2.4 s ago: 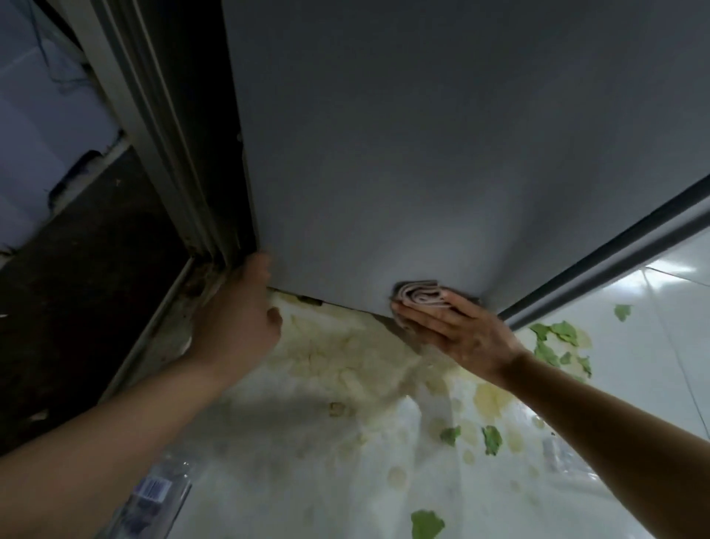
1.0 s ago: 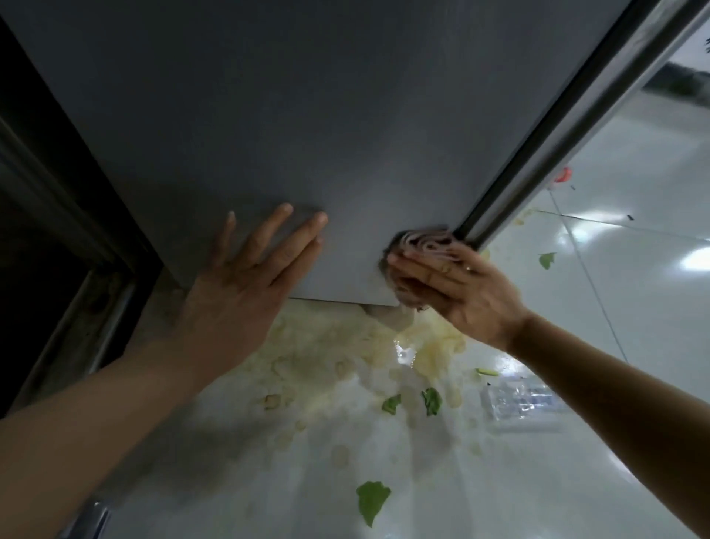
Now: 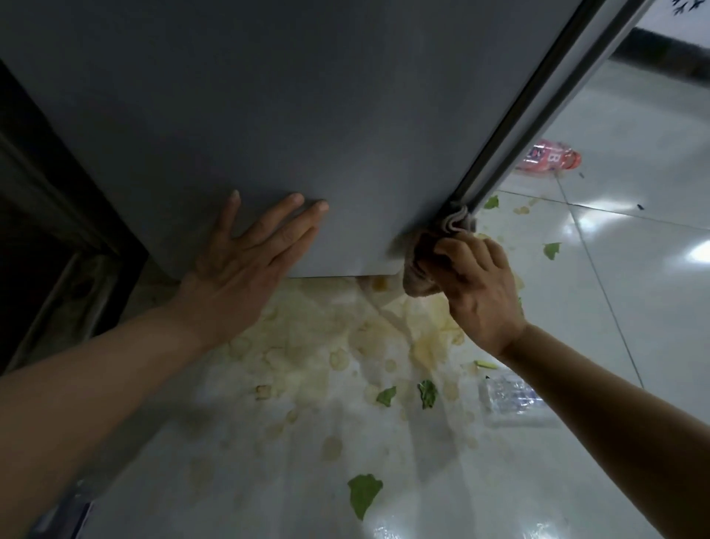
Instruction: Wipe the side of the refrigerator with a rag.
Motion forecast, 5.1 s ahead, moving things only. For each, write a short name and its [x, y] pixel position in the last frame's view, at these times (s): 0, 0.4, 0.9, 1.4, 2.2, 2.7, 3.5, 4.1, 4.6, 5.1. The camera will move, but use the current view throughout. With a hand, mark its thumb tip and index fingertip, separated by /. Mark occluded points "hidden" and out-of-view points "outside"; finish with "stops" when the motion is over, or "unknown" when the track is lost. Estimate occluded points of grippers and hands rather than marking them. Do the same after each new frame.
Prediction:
brown rag: [435, 247] [398, 242] [406, 256] [429, 282] [455, 253] [455, 253] [445, 279] [495, 233] [416, 281] [472, 218]
left hand: [262, 255]/[312, 211] [267, 255]/[311, 212] [269, 255]/[311, 216] [239, 276]/[289, 225] [178, 258]/[120, 182] [155, 256]/[120, 191] [161, 253]/[124, 178] [202, 252]/[213, 167] [266, 224]/[320, 175] [270, 208]/[325, 156]
right hand: [442, 263]/[427, 246] [412, 251]/[405, 238] [428, 273]/[424, 254] [462, 291]/[448, 275] [482, 242]/[461, 212] [486, 243]/[469, 208] [479, 261]/[475, 224] [539, 241]/[550, 213] [398, 306]/[380, 287] [453, 233]/[432, 229]

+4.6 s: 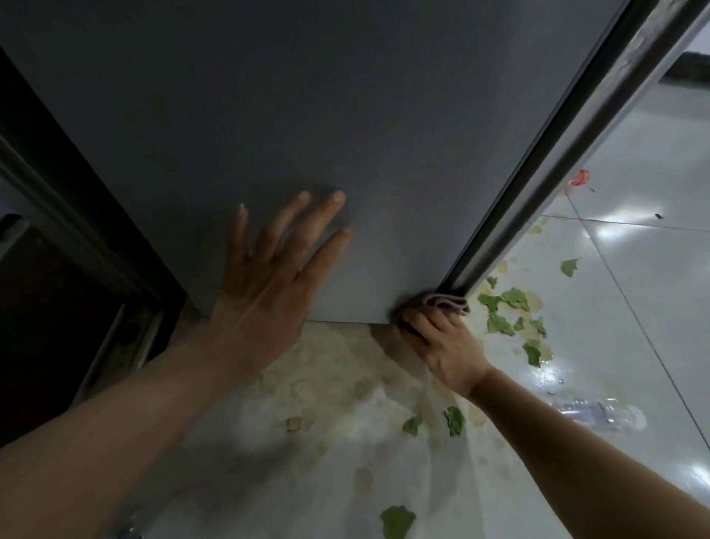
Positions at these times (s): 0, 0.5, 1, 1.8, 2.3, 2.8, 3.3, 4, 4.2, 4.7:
brown rag: [433, 308] [475, 250] outside hidden outside [533, 178] [449, 301] [436, 348] [436, 360] [570, 345]
left hand: [290, 269]/[336, 223] [294, 256]/[339, 209] [397, 75]/outside unknown
right hand: [417, 333]/[399, 316] [459, 266]/[442, 261] outside unknown

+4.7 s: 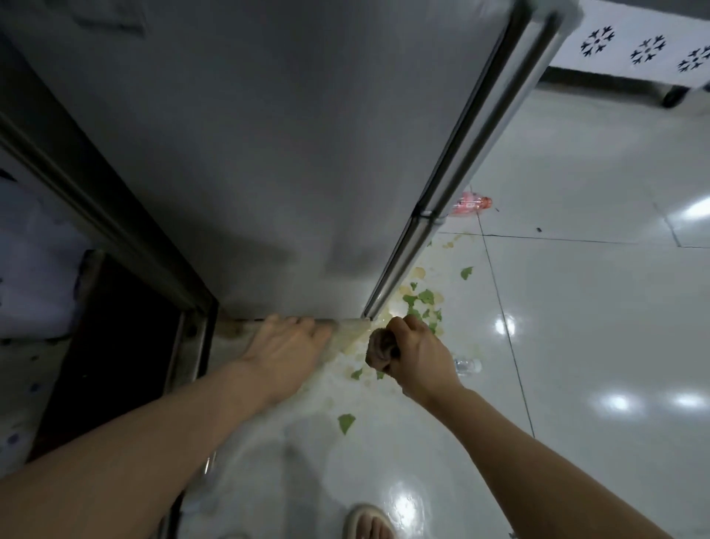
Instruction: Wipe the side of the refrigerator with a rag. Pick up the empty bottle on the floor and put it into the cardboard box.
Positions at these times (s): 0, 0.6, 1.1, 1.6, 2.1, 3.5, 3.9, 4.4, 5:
brown rag: [382, 349] [683, 82] outside outside outside outside outside hidden hidden
left hand: [302, 352]/[331, 313] outside unknown
right hand: [388, 354]/[390, 332] outside unknown

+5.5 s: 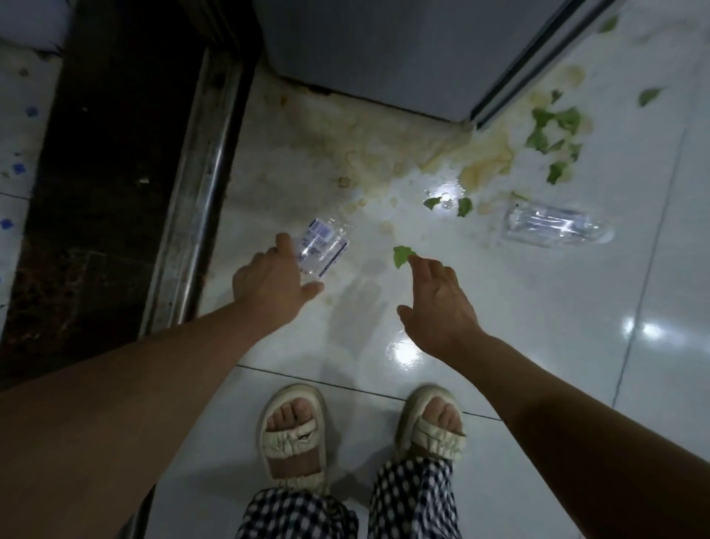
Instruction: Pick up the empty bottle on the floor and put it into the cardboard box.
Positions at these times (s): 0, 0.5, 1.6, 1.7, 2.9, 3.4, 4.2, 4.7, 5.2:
clear bottle with blue label: [315, 251] [462, 231] outside outside outside outside outside outside outside
clear bottle with blue label: [552, 224] [552, 224] outside outside outside outside outside outside outside
left hand: [321, 281]/[286, 248] [460, 260]/[421, 229] outside outside outside outside outside/[681, 17] outside outside
right hand: [398, 300]/[411, 248] [577, 274]/[599, 230] outside outside outside outside outside outside outside

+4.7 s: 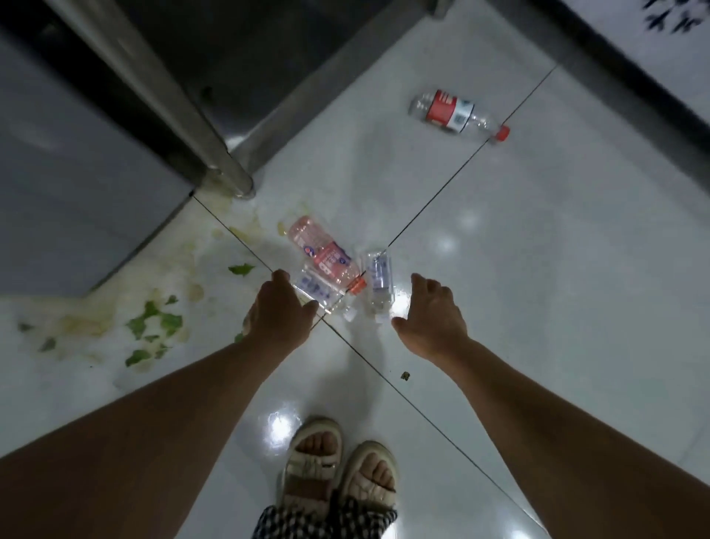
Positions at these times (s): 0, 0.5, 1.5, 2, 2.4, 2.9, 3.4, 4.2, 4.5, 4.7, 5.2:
clear bottle with blue label: [379, 280] [379, 280] [379, 280] [379, 280] [379, 280] [379, 280] [377, 276] [408, 269] [445, 218] [558, 89] hidden
clear bottle with red and white label and red cap: [456, 114] [456, 114] [456, 114] [456, 114] [449, 122] [434, 147] [384, 213] [407, 185] [449, 76] outside hidden
left hand: [316, 297]/[286, 273] [363, 208]/[329, 161] [552, 99]/[499, 75] [465, 141]/[426, 133] [451, 183]/[421, 179] [438, 232]/[408, 230] [403, 291]/[371, 300] [433, 268]/[393, 283] [517, 215]/[426, 244] outside/[665, 23] unknown
right hand: [396, 312]/[414, 273] [568, 210]/[584, 143] outside/[695, 30] [538, 79]/[518, 57] [467, 128]/[455, 89] [459, 157]/[438, 118] [414, 222]/[379, 191] [451, 190]/[401, 145] [557, 56]/outside outside unknown

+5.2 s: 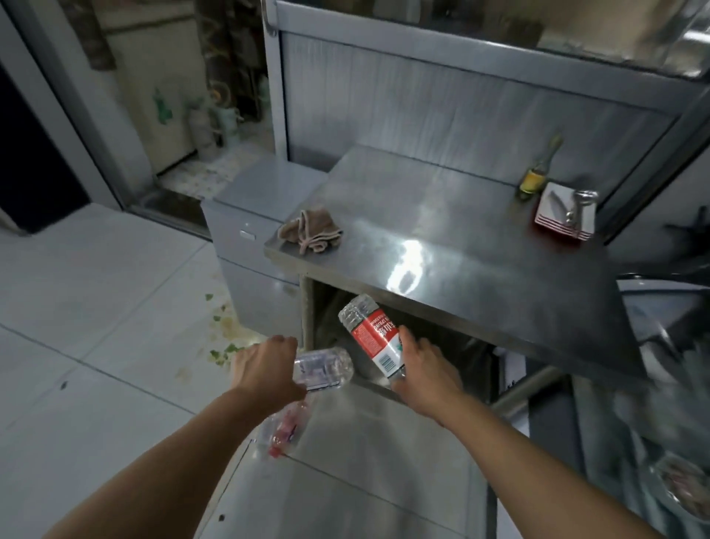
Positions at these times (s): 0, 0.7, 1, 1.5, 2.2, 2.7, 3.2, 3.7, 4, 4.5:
clear bottle with blue label: [317, 370] [382, 361] [411, 463] outside hidden hidden hidden hidden hidden hidden
clear bottle with red and white label and red cap: [377, 340] [463, 392] outside hidden hidden hidden hidden hidden hidden hidden
left hand: [304, 379]/[292, 350] [356, 360]/[366, 326] [365, 492]/[387, 440] unknown
right hand: [387, 376]/[403, 319] [445, 440]/[499, 395] outside unknown

